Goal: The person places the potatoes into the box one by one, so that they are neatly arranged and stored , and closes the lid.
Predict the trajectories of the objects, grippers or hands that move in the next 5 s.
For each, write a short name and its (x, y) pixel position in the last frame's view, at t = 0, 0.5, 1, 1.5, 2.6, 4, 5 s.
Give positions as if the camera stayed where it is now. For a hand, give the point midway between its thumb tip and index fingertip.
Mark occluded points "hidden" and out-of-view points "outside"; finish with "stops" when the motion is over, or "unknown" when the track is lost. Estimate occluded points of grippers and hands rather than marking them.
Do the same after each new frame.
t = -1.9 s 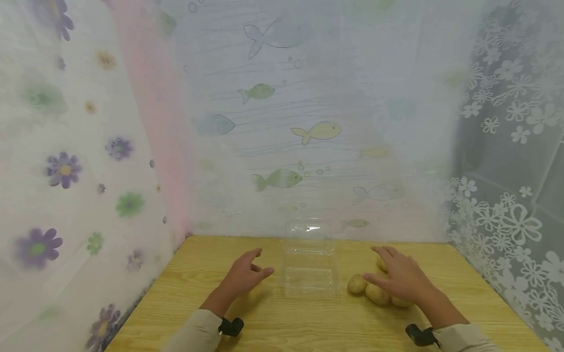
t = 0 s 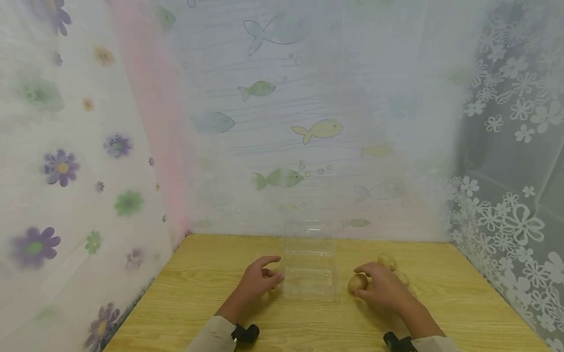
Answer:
clear plastic clamshell box: (309, 264) (308, 269) (308, 272) (308, 275) (310, 278) stops
small yellow potato: (358, 284) (359, 285) (359, 285) (358, 285) (355, 277) (341, 263) (324, 266)
left hand: (280, 266) (279, 273) (280, 279) (280, 284) (282, 289) stops
right hand: (352, 283) (353, 284) (353, 285) (352, 284) (349, 276) (334, 262) (318, 265)

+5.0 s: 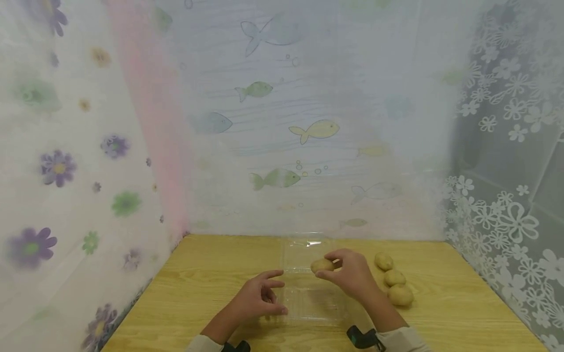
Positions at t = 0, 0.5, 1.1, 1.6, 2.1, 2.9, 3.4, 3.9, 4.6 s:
small yellow potato: (323, 267) (314, 275) (312, 278) (309, 282) (306, 286) (297, 292) stops
right hand: (317, 266) (307, 274) (306, 277) (304, 281) (302, 287) (295, 291) stops

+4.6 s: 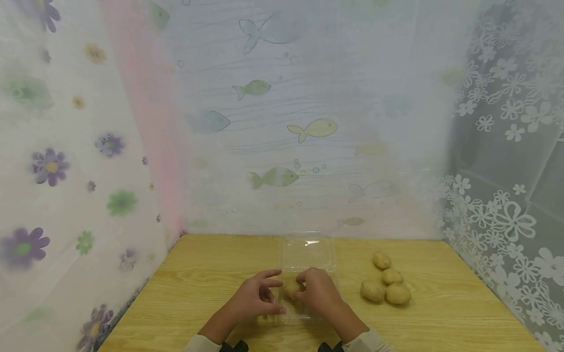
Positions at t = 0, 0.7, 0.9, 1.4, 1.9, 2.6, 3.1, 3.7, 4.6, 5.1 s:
right hand: (292, 293) (291, 291) (290, 291) (289, 289) (290, 286) (306, 275) (324, 272) (348, 266) (361, 278) (364, 283)

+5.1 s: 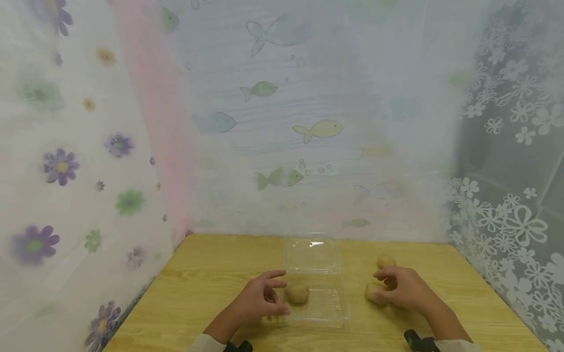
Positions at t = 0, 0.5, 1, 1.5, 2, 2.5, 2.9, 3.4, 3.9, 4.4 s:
small yellow potato: (377, 292) (377, 292) (376, 292) (377, 292) (371, 282) (365, 272) (358, 271) (350, 272) (342, 274) (334, 277)
right hand: (370, 286) (369, 288) (368, 290) (369, 289) (362, 281) (357, 270) (350, 270) (342, 272) (334, 274) (326, 275)

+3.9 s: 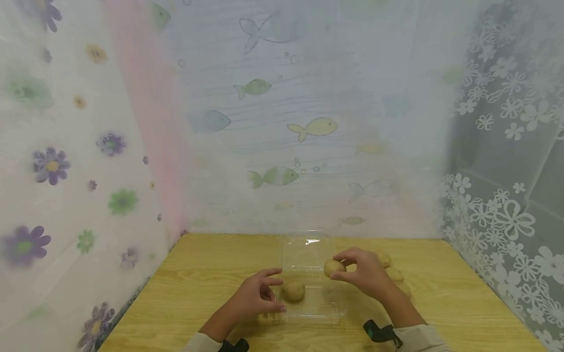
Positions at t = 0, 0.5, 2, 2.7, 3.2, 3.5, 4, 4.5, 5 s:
small yellow potato: (335, 269) (327, 272) (318, 283) (317, 289) stops
right hand: (328, 269) (320, 271) (311, 282) (311, 286) stops

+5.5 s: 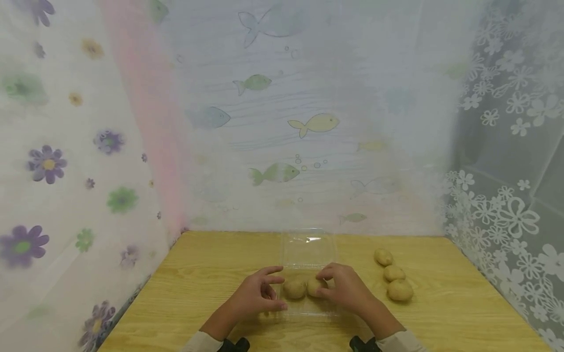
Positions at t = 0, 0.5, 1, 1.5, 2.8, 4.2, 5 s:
right hand: (312, 286) (312, 286) (318, 278) (331, 261) (376, 248) (374, 257) (374, 254)

